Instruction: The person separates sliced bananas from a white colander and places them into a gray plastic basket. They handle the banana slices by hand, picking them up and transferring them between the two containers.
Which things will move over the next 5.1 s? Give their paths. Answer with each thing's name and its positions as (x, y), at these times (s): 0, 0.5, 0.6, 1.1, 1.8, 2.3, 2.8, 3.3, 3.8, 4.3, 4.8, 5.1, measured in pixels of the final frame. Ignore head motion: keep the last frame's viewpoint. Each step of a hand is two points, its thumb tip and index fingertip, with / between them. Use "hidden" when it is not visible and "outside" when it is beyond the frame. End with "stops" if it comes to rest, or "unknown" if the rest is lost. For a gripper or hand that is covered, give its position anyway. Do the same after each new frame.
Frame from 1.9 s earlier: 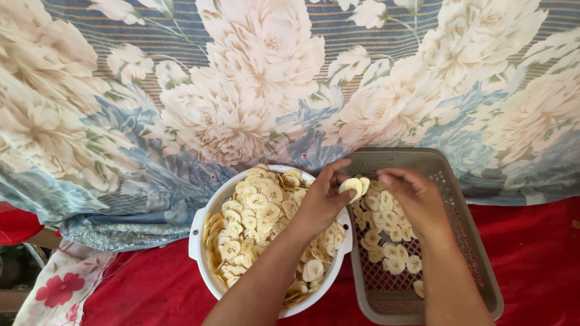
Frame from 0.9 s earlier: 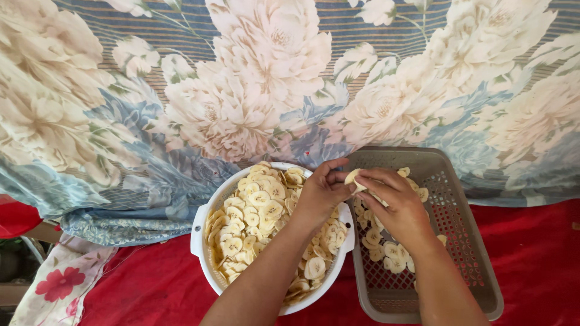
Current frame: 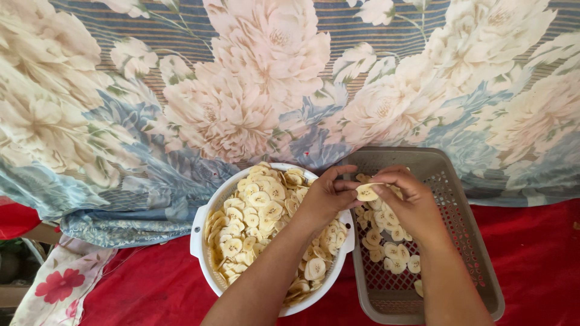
bunch of banana slices: hidden hidden hidden hidden (227, 208) (334, 182) (349, 180) (347, 178) (353, 183) (349, 189) (357, 202) (339, 172)
left hand: (356, 194)/(356, 170) (357, 191)/(356, 167) (364, 194)/(363, 170) (231, 212)/(226, 193) (229, 215)/(229, 192) (325, 174)/(330, 169) (350, 185)/(349, 163) (358, 190)/(351, 159) (358, 188)/(350, 161) (361, 190)/(361, 180) (371, 206)/(361, 196) (332, 180)/(337, 156)
right hand: (374, 189)/(372, 181) (395, 184)/(395, 175) (375, 189)/(372, 173) (422, 163)/(416, 163) (416, 167)/(412, 167) (369, 196)/(366, 180) (372, 190)/(367, 179) (360, 190)/(364, 173) (396, 174)/(397, 168) (417, 165)/(413, 162) (368, 192)/(361, 181) (405, 183)/(410, 167)

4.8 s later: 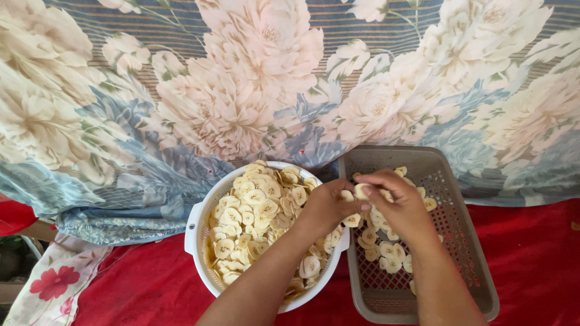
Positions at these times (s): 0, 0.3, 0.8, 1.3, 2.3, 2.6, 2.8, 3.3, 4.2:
bunch of banana slices: (353, 201) (335, 171) (336, 173) (343, 181) (341, 175) (343, 178) (342, 181) (348, 185) (351, 178)
left hand: (367, 205)/(358, 195) (328, 178)/(334, 155) (330, 171)/(336, 157) (331, 171)/(344, 164) (339, 182)/(339, 159) (342, 181)/(346, 163) (338, 175)/(347, 167) (349, 193)/(354, 168) (346, 192)/(354, 162)
right hand: (364, 191)/(358, 179) (401, 182)/(406, 166) (356, 199)/(355, 181) (355, 187)/(352, 177) (358, 200)/(357, 182) (371, 188)/(366, 177) (388, 182)/(388, 183) (351, 193)/(354, 170) (357, 198)/(351, 184)

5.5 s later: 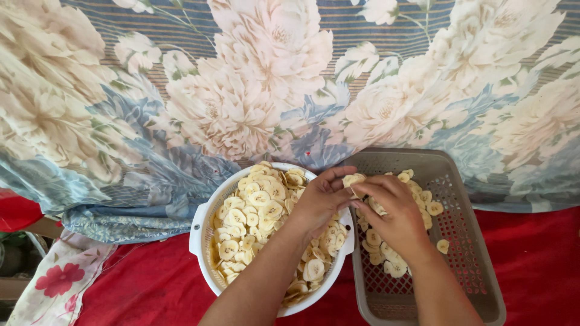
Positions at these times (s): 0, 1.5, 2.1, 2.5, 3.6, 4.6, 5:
bunch of banana slices: hidden hidden hidden hidden (258, 174) (270, 175) (269, 179)
left hand: (351, 193)/(354, 171) (349, 190)/(353, 168) (346, 191)/(354, 166) (354, 193)/(355, 166) (338, 171)/(348, 161) (272, 181)/(257, 151) (271, 197)/(264, 161)
right hand: (356, 205)/(356, 186) (377, 191)/(375, 176) (359, 200)/(354, 188) (372, 189)/(368, 177) (407, 184)/(409, 182) (413, 178)/(424, 166) (410, 177)/(413, 166)

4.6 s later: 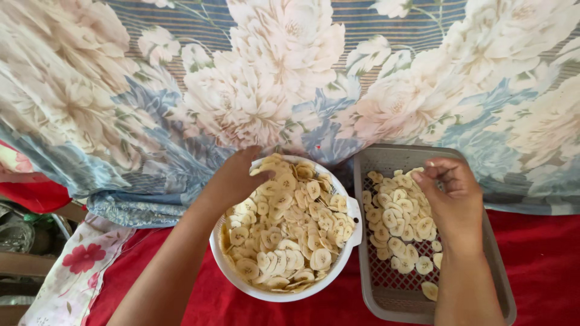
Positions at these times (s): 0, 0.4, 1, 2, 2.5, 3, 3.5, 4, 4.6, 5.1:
bunch of banana slices: (272, 168) (272, 172) (278, 165) (352, 180) (356, 177) (358, 174) (355, 177) (355, 177) (358, 179) (357, 184)
left hand: (274, 173)/(260, 143) (273, 189)/(267, 153) (281, 160)/(280, 151) (339, 169)/(350, 156) (344, 174)/(352, 150) (344, 171)/(352, 147) (352, 183)/(349, 152) (362, 183)/(356, 157) (339, 170)/(354, 157) (346, 176)/(356, 160)
right hand: (417, 175)/(429, 164) (414, 175)/(418, 164) (407, 178)/(407, 168) (366, 205)/(369, 196) (356, 198)/(358, 178) (354, 201)/(360, 196) (372, 193)/(371, 176) (366, 192)/(368, 173) (389, 181)/(391, 167) (358, 195)/(364, 181)

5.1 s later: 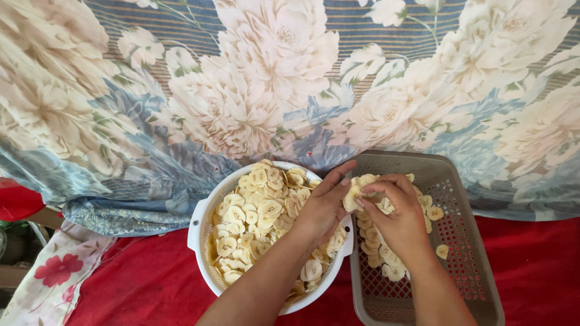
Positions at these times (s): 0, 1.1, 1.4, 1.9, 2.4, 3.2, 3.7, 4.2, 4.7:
bunch of banana slices: (358, 191) (351, 178) (352, 180) (354, 180) (356, 184) (359, 191) (353, 185) (352, 187) (351, 194)
left hand: (346, 183)/(356, 166) (331, 169)/(341, 155) (338, 174)/(344, 156) (342, 178)/(346, 158) (354, 191)/(349, 162) (360, 192)/(355, 165) (354, 189)/(347, 165) (355, 193)/(349, 165) (355, 184)/(355, 170)
right hand: (358, 202)/(365, 187) (420, 183)/(422, 174) (368, 207)/(368, 188) (403, 184)/(398, 182) (364, 203)/(363, 185) (378, 188)/(379, 174) (423, 175)/(426, 168) (367, 193)/(374, 178) (367, 197)/(373, 190)

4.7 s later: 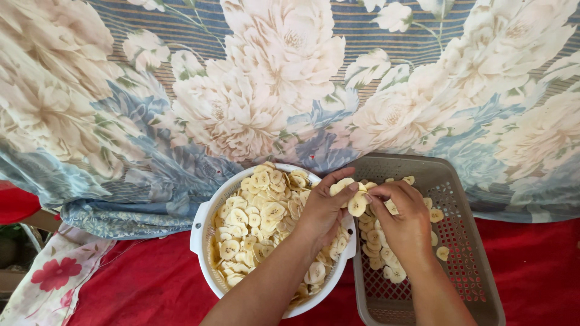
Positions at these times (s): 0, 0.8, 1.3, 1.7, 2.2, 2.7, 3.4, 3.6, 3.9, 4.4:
left hand: (355, 185)/(355, 171) (352, 183)/(351, 171) (359, 191)/(357, 172) (358, 191)/(355, 173) (352, 187)/(348, 174) (354, 189)/(349, 177) (361, 195)/(353, 175) (358, 192)/(349, 175) (355, 189)/(341, 166) (359, 193)/(337, 161)
right hand: (368, 198)/(374, 191) (376, 196)/(380, 190) (386, 190)/(382, 177) (392, 188)/(390, 177) (371, 198)/(374, 177) (368, 201)/(370, 189) (377, 192)/(380, 186) (381, 188)/(386, 183) (367, 197)/(367, 188) (366, 197)/(372, 182)

